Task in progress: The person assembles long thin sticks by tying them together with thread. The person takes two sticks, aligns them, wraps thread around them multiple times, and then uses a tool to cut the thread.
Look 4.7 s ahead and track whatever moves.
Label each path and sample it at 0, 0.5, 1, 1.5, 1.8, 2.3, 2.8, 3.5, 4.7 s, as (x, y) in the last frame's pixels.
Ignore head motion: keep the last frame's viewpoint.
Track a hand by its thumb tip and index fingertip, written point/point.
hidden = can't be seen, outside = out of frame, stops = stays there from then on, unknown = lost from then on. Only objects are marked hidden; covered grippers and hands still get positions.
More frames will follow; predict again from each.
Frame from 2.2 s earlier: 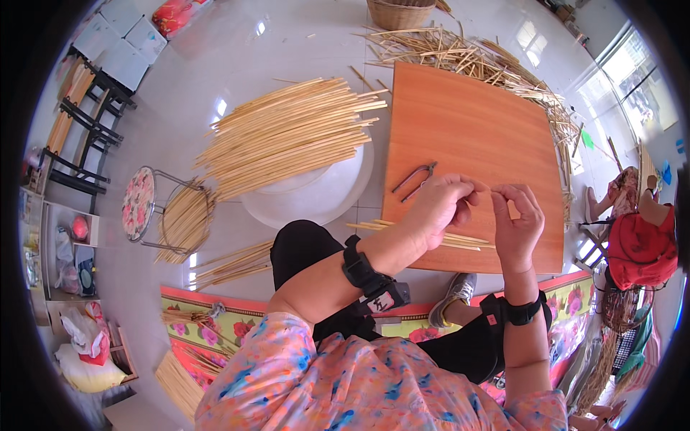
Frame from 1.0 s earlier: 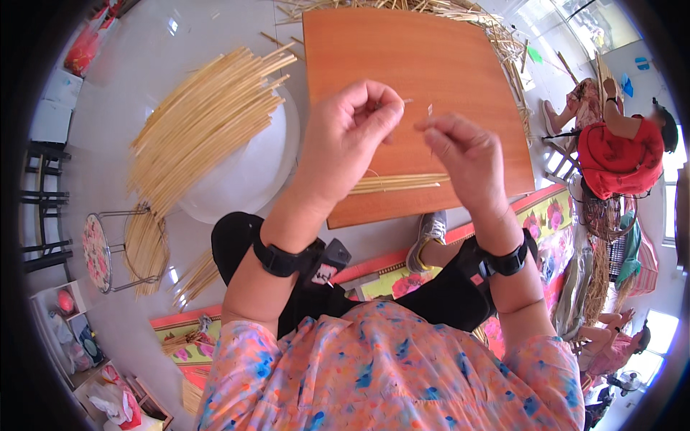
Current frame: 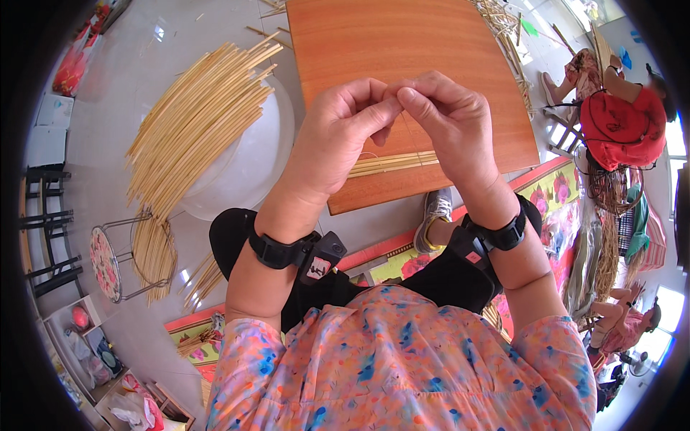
left hand: (396, 97)/(400, 108) (402, 100)/(404, 110) (381, 86)/(380, 92) (387, 99)/(379, 100) (395, 101)/(387, 98) (394, 104)/(385, 101) (395, 104)/(387, 101) (393, 102)/(383, 105) (397, 103)/(389, 105)
right hand: (398, 95)/(393, 87) (404, 94)/(410, 95) (388, 120)/(391, 113) (396, 109)/(400, 109) (397, 109)/(404, 111) (394, 111)/(402, 113) stops

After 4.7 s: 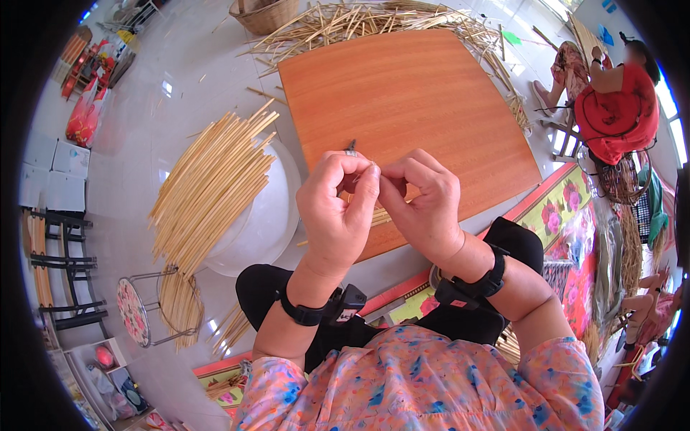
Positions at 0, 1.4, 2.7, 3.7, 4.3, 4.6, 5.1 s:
white thread: (376, 166) (384, 163) (372, 178) (388, 165) (368, 188) (364, 181) (371, 164)
long thin needle: hidden (394, 197) hidden (394, 198) (379, 186) hidden hidden
left hand: (373, 170)/(366, 173) (384, 172)/(382, 178) (370, 160)/(368, 161) (388, 166)/(388, 179) (371, 156)/(370, 163) (366, 159)/(363, 161) (370, 166)/(360, 168)
right hand: (377, 178)/(382, 176) (397, 151)/(389, 157) (381, 177)/(380, 178) (391, 159)/(387, 162) (394, 148)/(399, 156) (374, 182)/(378, 179) (377, 177)/(382, 173)

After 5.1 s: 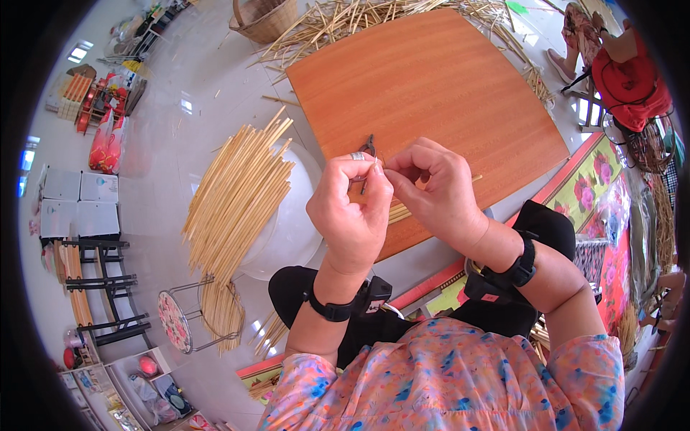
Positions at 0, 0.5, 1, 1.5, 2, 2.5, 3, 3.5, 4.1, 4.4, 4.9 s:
white thread: (378, 163) (380, 163) (380, 163) (379, 163) (380, 161) (381, 158) (367, 187) (377, 199) (375, 197) (372, 187) (391, 165)
right hand: (387, 175)/(392, 170) (387, 175)/(391, 171) (388, 176)/(390, 171) (387, 177)/(389, 171) (387, 176)/(389, 170) (389, 176)/(393, 172) (416, 148)/(420, 148) (468, 141)/(466, 140) (458, 158)/(451, 156) (421, 185)/(419, 182) (396, 192)/(402, 191)

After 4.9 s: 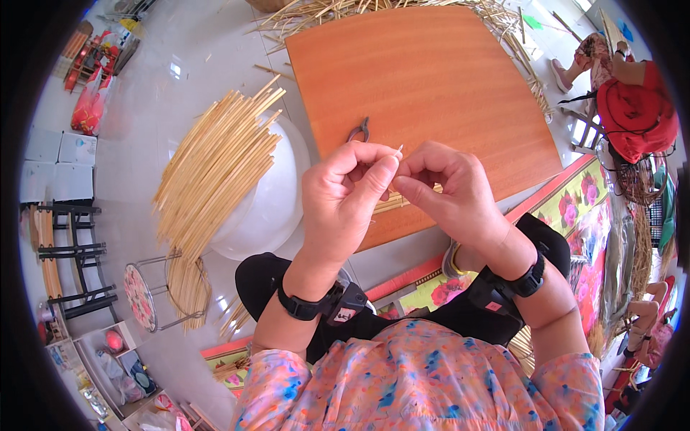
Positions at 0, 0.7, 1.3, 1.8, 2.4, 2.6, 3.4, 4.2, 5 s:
white thread: (399, 152) (404, 153) (385, 142) (387, 140) (392, 149) stops
long thin needle: (400, 196) (410, 196) (394, 172) hidden hidden hidden hidden hidden hidden
left hand: (391, 160)/(393, 159) (403, 155)/(406, 163) (383, 143)/(387, 148) (384, 146)/(381, 144) (392, 156)/(382, 160) (393, 159)/(381, 162) (394, 157)/(383, 161) (393, 157)/(383, 162) (393, 154)/(386, 156)
right hand: (398, 182)/(404, 181) (408, 147)/(408, 150) (417, 135)/(414, 142) (396, 162)/(400, 160) (395, 163)/(403, 165) stops

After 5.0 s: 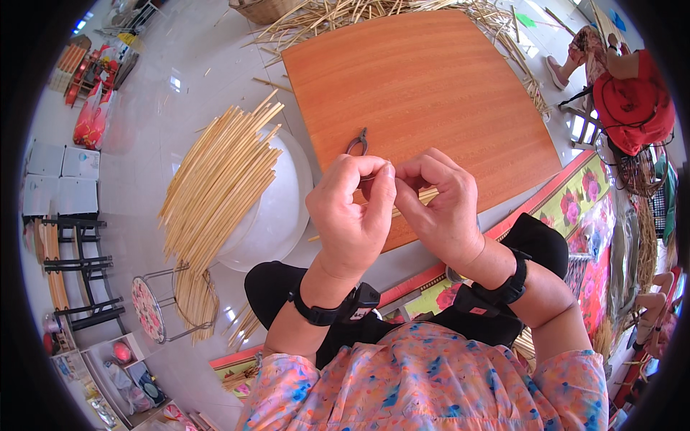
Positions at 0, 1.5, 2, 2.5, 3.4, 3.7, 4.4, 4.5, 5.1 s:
white thread: (390, 164) (399, 155) (403, 164) (407, 163) (435, 151) (396, 149) (360, 178) (350, 182) (365, 192)
long thin needle: hidden (401, 199) hidden hidden hidden hidden (301, 143) (298, 142) (331, 146)
left hand: (387, 167)/(381, 169) (395, 161)/(400, 168) (408, 175)/(405, 176) (414, 173)/(419, 175) (422, 169)/(408, 166) (365, 135)/(362, 134) (317, 138)/(319, 147) (315, 140)/(319, 147) (348, 149)/(352, 155)
right hand: (392, 180)/(398, 177) (412, 143)/(400, 151) (411, 144)/(404, 152) (419, 153)/(408, 157) (433, 149)/(421, 150) (417, 157)/(418, 160) (459, 169)/(453, 159) (457, 154)/(451, 136) (383, 177)/(380, 155)

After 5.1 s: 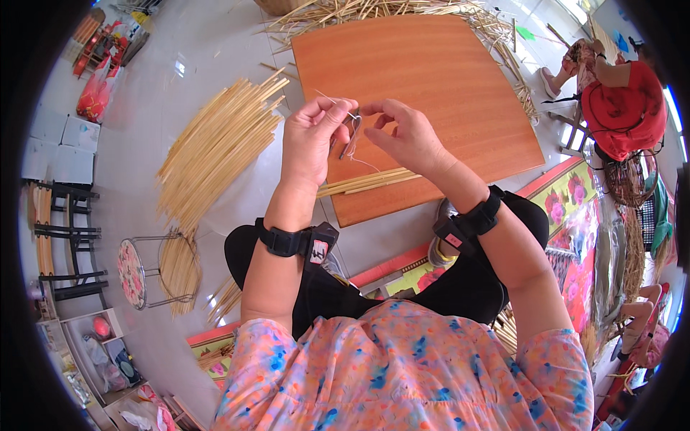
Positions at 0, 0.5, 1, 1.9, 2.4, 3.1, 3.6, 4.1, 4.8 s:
white thread: (354, 135) (353, 118) (330, 140) (359, 140) (341, 139) (371, 163) (354, 148) stops
left hand: (343, 101)/(346, 108) (306, 91)/(312, 100) (302, 93)/(309, 100) (346, 105)/(351, 115) (316, 90)/(325, 102) (365, 149)/(360, 151) (254, 125)/(251, 121) (200, 238)/(207, 238) (203, 211)/(208, 214)
right hand: (371, 134)/(369, 117) (373, 118)/(374, 114) (385, 112)/(382, 94) (365, 129)/(360, 128) (391, 108)/(386, 99) (445, 73)/(438, 67) (427, 72)/(422, 67) (386, 129)/(383, 129) (379, 168)/(376, 167)

